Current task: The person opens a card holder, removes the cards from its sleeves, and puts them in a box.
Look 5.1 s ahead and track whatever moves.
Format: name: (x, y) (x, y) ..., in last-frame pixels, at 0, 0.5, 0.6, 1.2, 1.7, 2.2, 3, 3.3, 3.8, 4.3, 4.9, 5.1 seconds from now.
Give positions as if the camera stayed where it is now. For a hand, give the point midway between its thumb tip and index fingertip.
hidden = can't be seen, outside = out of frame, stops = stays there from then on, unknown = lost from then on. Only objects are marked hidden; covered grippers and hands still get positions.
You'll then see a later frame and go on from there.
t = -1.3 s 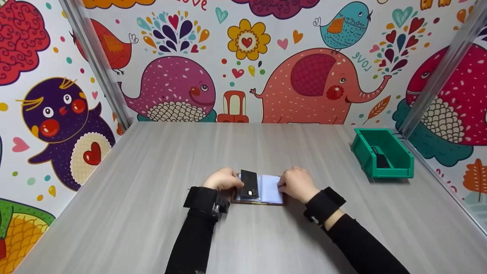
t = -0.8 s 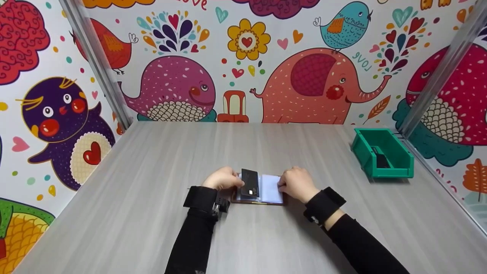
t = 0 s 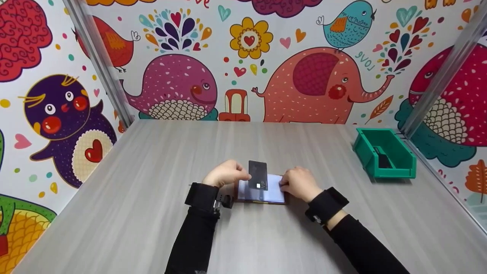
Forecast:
black chip card: (258, 175) (260, 173) (261, 174) (263, 172) (267, 173) (269, 173) (271, 173) (277, 169) (309, 161) (341, 152) (375, 148) (385, 147)
left hand: (245, 182) (246, 181) (247, 181) (251, 181) (253, 181) (254, 182) (257, 182) (253, 177) (237, 180) (237, 185) (237, 188) (237, 189)
right hand: (281, 190) (281, 189) (281, 188) (278, 177) (276, 182) (276, 181) (280, 181) (286, 177) (316, 169) (348, 160) (384, 155) (394, 156)

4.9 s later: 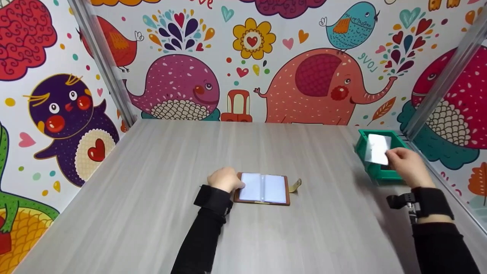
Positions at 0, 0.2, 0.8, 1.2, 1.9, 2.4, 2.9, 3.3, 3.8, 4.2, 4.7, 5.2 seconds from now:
black chip card: (377, 149) (388, 149) (398, 150) (400, 151) hidden hidden hidden hidden hidden hidden hidden hidden
right hand: (386, 157) (396, 157) (408, 158) (409, 159) (396, 155) (378, 152) (352, 156) (325, 162) (297, 171) (287, 178) (283, 183) (282, 185)

